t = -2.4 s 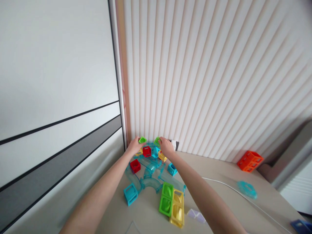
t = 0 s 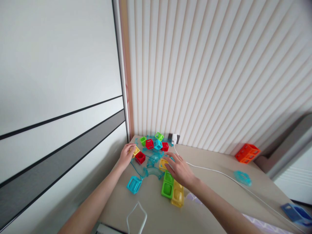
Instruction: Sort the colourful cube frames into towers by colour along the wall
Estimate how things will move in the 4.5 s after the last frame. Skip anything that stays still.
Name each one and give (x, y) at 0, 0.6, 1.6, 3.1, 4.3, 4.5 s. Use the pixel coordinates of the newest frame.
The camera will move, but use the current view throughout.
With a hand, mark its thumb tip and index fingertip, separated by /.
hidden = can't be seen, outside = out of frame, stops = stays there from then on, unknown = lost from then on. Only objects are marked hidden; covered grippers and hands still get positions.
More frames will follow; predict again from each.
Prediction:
green cube frame: (169, 178) (169, 178) (173, 170) (157, 149) stops
green cube frame: (167, 190) (167, 190) (172, 182) (126, 175) (135, 181) (123, 174)
yellow cube frame: (178, 185) (178, 185) (185, 171) hidden (167, 156) (167, 156)
yellow cube frame: (177, 198) (177, 193) (185, 184) (132, 166) (156, 177) (154, 163)
left hand: (135, 146)/(136, 146) (136, 144)/(138, 141) (159, 169)/(167, 163) (127, 165)/(132, 160) (137, 176)/(143, 167) (127, 169)/(130, 163)
right hand: (165, 165)/(162, 159) (174, 199)/(170, 193) (185, 191)/(177, 188) (161, 149)/(158, 146) (152, 180)/(148, 169) (154, 169)/(148, 159)

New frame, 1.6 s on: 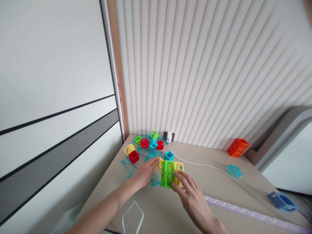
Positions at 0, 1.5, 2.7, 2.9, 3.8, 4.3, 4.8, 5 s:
green cube frame: (168, 168) (152, 148) stops
green cube frame: (167, 180) (120, 176) (129, 182) (116, 175) (124, 173) (125, 173) (125, 175) (125, 175)
yellow cube frame: (179, 168) hidden (162, 154) stops
yellow cube frame: (179, 181) (126, 166) (150, 176) (149, 162) (140, 163) stops
translucent teal track piece: (234, 171) (234, 171) (234, 171) (234, 171) (234, 169) (200, 154) (157, 132) (146, 131)
left hand: (154, 168)/(162, 161) (121, 166)/(127, 160) (131, 176)/(137, 166) (121, 169)/(124, 164) (127, 168)/(127, 166) (129, 169)/(129, 165) (132, 177)/(132, 170) (132, 176)/(133, 168)
right hand: (179, 188)/(171, 186) (156, 148)/(153, 145) (147, 180)/(142, 168) (149, 168)/(142, 159) (231, 168)/(235, 163) (197, 156)/(199, 145) (155, 135)/(157, 126) (145, 135)/(145, 129)

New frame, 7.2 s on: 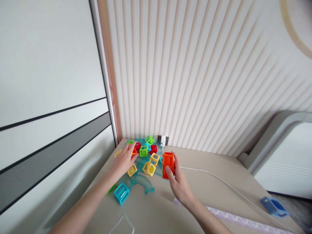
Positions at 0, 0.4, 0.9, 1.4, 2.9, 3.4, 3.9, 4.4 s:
orange cube frame: (169, 161) (157, 168) (124, 162) hidden (131, 140) stops
orange cube frame: (168, 172) (165, 175) (166, 186) (162, 186) stops
dark blue cube frame: (274, 207) (274, 207) (274, 207) (274, 207) (156, 148) (156, 152) stops
lilac snake twist puzzle: (234, 218) (234, 218) (234, 218) (234, 218) (234, 218) (234, 218) (226, 213) (179, 151)
left hand: (136, 154)/(137, 144) (141, 156)/(143, 146) (126, 164)/(128, 154) unknown
right hand: (169, 165)/(171, 151) (160, 175)/(162, 159) (163, 191)/(158, 175) (165, 194)/(159, 176) (156, 149)/(157, 140) (201, 211)/(197, 195) (205, 203)/(198, 193) (182, 155)/(187, 163)

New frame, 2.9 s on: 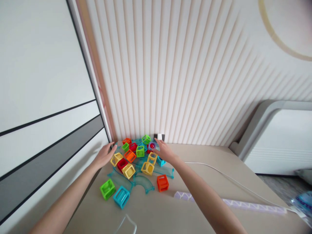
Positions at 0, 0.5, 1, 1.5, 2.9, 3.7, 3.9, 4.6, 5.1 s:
lilac snake twist puzzle: (232, 203) (232, 203) (222, 200) (176, 147) (169, 138) (161, 145) (158, 145) (164, 146) (161, 137)
left hand: (115, 145)/(115, 144) (116, 152)/(118, 148) (168, 188)/(173, 170) (160, 150)/(158, 145) (152, 139)/(147, 140) (161, 148)/(161, 144) (159, 146)/(158, 145) (158, 148)/(161, 143) (162, 140)/(156, 134)
right hand: (153, 147)/(153, 138) (200, 201)/(196, 186) (203, 193)/(196, 185) (179, 151)/(184, 158) (172, 144)/(169, 140) (168, 153)/(162, 151) (164, 156)/(160, 145) (172, 159)/(164, 168) (166, 144)/(169, 158)

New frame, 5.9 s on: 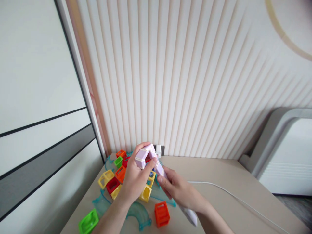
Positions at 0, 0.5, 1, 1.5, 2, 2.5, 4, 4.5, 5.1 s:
lilac snake twist puzzle: (153, 157) (150, 158) (165, 141) (152, 150) (151, 147) (156, 147) (139, 144) (153, 157) (145, 157)
left hand: (156, 156)/(149, 144) (150, 152)/(143, 141) (150, 162)/(153, 141) (163, 160)/(161, 153) (155, 154)/(153, 151) (153, 153)/(156, 152) (149, 151)/(153, 149) (163, 161)/(166, 159) (116, 197)/(122, 198)
right hand: (157, 177)/(160, 185) (166, 170)/(165, 168) (168, 162)/(167, 173) (161, 168)/(165, 178) (165, 175)/(165, 181) (159, 177)/(155, 189) (159, 171)/(158, 162) (165, 166)/(164, 165) (144, 177)/(145, 179)

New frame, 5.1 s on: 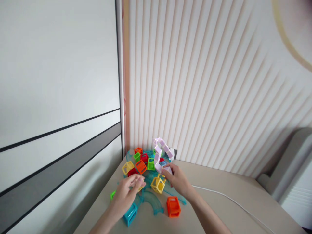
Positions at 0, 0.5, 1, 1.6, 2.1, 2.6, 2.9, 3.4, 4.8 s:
lilac snake twist puzzle: (162, 155) (158, 154) (161, 158) (163, 162) stops
left hand: (143, 178)/(145, 181) (127, 207)/(126, 184) (128, 201)/(128, 184) (125, 201)/(128, 187) (134, 217)/(140, 208) (176, 220)/(183, 217) (171, 214)/(178, 208) (167, 214)/(176, 208) (171, 226)/(180, 211)
right hand: (162, 169)/(161, 172) (157, 163)/(156, 159) (161, 169)/(159, 162) (190, 197)/(187, 197) (194, 196)/(190, 195) (187, 202)/(184, 202) (179, 214)/(174, 204) (178, 214)/(175, 209) (180, 214)/(177, 212)

